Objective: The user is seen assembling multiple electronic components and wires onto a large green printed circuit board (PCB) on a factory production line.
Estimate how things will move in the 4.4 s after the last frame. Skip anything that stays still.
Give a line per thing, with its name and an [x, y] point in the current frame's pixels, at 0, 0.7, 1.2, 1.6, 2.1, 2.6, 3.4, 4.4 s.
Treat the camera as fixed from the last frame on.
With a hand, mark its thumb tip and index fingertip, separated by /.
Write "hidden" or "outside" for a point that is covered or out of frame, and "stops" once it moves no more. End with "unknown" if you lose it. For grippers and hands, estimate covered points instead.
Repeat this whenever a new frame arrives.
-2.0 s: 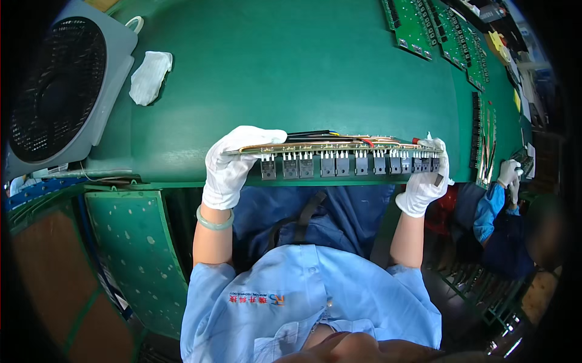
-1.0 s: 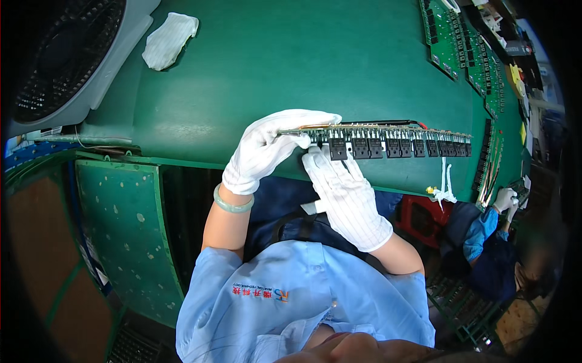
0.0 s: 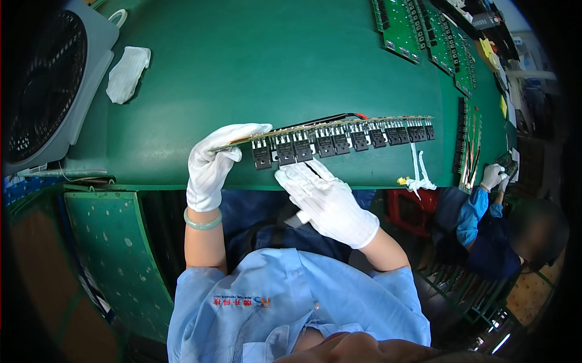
large green circuit board with transistors and wires: [335, 133] [333, 138] [327, 134] [302, 149] [303, 149] [296, 140] [317, 158] [291, 165]
small metal blade: [296, 221] [334, 204] [343, 210] [324, 215] [344, 215] [416, 190] [386, 196] [368, 202]
left hand: [239, 153]/[254, 132] [234, 155]/[254, 125] [237, 147]/[246, 128] [203, 152]/[216, 138] [200, 153]/[214, 138] [183, 142]/[201, 129] [196, 163]/[216, 147] [169, 168]/[182, 148]
right hand: [300, 205]/[287, 168] [336, 187]/[332, 155] [346, 190]/[338, 163] [333, 207]/[333, 171] [353, 195]/[353, 170] [393, 185]/[397, 164] [379, 194]/[387, 181] [360, 198]/[369, 190]

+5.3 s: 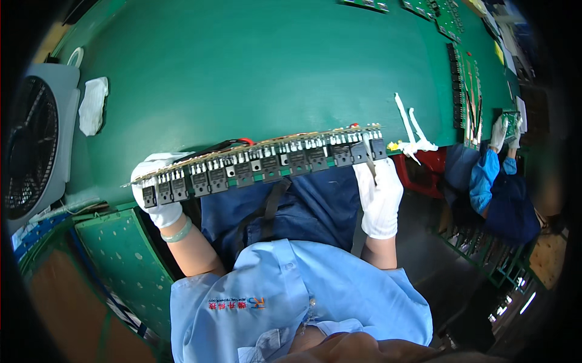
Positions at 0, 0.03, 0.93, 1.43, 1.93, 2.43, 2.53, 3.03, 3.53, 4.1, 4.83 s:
large green circuit board with transistors and wires: [259, 157] [259, 158] [271, 142] [301, 138] [302, 141] [301, 141] [300, 141] [313, 116] stops
small metal blade: [370, 161] [370, 160] [389, 151] [352, 151] [337, 165] [334, 157] [339, 162] [330, 167] [325, 167] [321, 165] [336, 166]
left hand: [150, 187]/[157, 164] [150, 188]/[157, 165] [162, 174]/[168, 156] [204, 177]/[209, 153] [203, 178]/[206, 156] [205, 176]/[209, 158] [201, 179]/[205, 157] [215, 172]/[209, 151] [219, 173]/[212, 152] stops
right hand: [359, 163]/[369, 145] [358, 164]/[368, 144] [365, 163]/[384, 138] [345, 157]/[353, 146] [330, 160]/[336, 153] [329, 160]/[334, 153] [332, 157]/[337, 150] [321, 159]/[325, 147] [318, 162]/[319, 150] [315, 163]/[317, 151] [326, 163]/[330, 151]

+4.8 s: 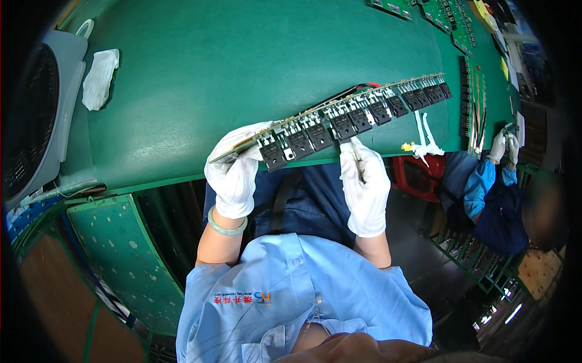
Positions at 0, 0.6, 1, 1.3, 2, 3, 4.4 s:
small metal blade: [356, 162] [349, 162] [328, 175] [319, 172] [323, 170] [308, 178] [304, 178]
left hand: [247, 159]/[243, 133] [252, 156]/[253, 129] [245, 161]/[260, 130] [242, 160]/[264, 128] stops
right hand: [347, 157]/[351, 146] [338, 163]/[343, 152] [321, 169]/[323, 159] [318, 172]/[319, 158] [313, 176]/[316, 163] [301, 180]/[300, 167] [296, 179]/[297, 167]

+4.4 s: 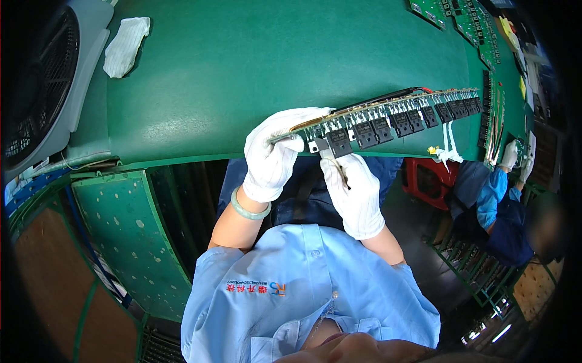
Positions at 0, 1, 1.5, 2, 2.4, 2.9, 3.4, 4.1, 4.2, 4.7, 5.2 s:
large green circuit board with transistors and wires: [393, 113] [377, 108] [316, 122] [315, 114] [310, 99] [312, 99] [303, 99] [308, 100] [303, 100] [303, 109] [304, 111]
small metal blade: [337, 169] [318, 147] [423, 156] [421, 118] [421, 104] [420, 103] [421, 99] [424, 100] [424, 103] [430, 116] [428, 116]
left hand: [294, 137]/[312, 115] [263, 137]/[274, 112] [175, 139]/[200, 121] [182, 125]/[182, 114] [195, 100]/[200, 82] [208, 100]/[211, 80] [201, 104]/[214, 85] [205, 112]/[207, 85] [197, 113]/[204, 91] [191, 123]/[199, 99] [181, 121]/[192, 104]
right hand: [329, 169]/[332, 156] [339, 166]/[330, 141] [417, 150]/[421, 134] [403, 123]/[398, 115] [396, 113]/[387, 108] [395, 111]/[388, 96] [399, 103]/[395, 89] [402, 104]/[397, 91] [401, 106]/[400, 88] [403, 122]/[404, 129] [403, 125]/[415, 143]

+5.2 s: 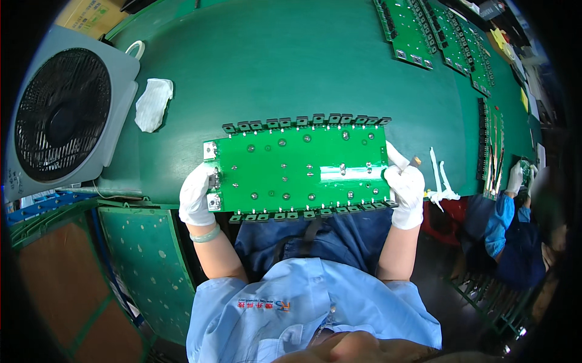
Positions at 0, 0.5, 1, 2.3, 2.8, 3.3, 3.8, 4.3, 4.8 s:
large green circuit board with transistors and wires: [300, 171] [294, 163] [291, 164] [295, 160] stops
small metal blade: [415, 162] [399, 156] [344, 160] [345, 138] [343, 139] [346, 135] [347, 132] [347, 143] [415, 167]
left hand: [202, 176]/[211, 161] [220, 167]/[219, 149] [231, 172]/[224, 158] [236, 175]/[231, 162] [236, 176]/[231, 163] [236, 175]/[232, 162] [236, 176]/[231, 164] [232, 177]/[230, 163] [233, 173]/[227, 158]
right hand: [390, 174]/[404, 189] [377, 168]/[373, 158] [345, 172]/[360, 153] [342, 156]/[354, 146] [342, 155]/[354, 146] [349, 152]/[354, 141] [355, 150]/[352, 139] [351, 155]/[348, 146] [420, 179]/[413, 170]

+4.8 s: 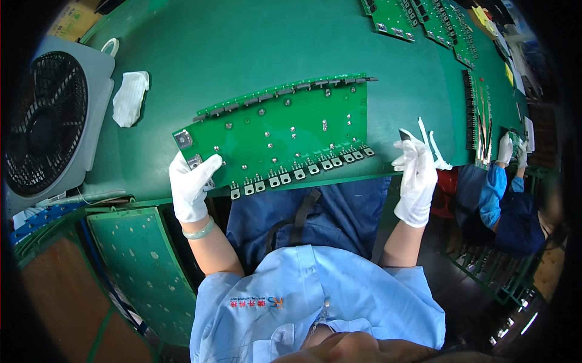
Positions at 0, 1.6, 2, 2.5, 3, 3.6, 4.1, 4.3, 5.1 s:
small metal blade: [405, 137] [356, 141] [361, 133] [389, 131] [384, 114] [339, 133] [292, 154] [294, 161] [330, 155]
left hand: [216, 159]/[209, 144] [205, 155]/[197, 138] [206, 153]/[197, 136] [206, 155]/[197, 139] [215, 158]/[205, 140] [219, 158]/[210, 140] [218, 154]/[213, 141] [219, 153]/[215, 141] [221, 150]/[217, 138]
right hand: [411, 148]/[403, 140] [370, 142]/[372, 132] [370, 141]/[373, 131] [383, 142]/[386, 129] [371, 133]/[374, 129] [360, 144]/[349, 128] [316, 159]/[300, 140] [314, 162]/[298, 148] [337, 155]/[328, 144]

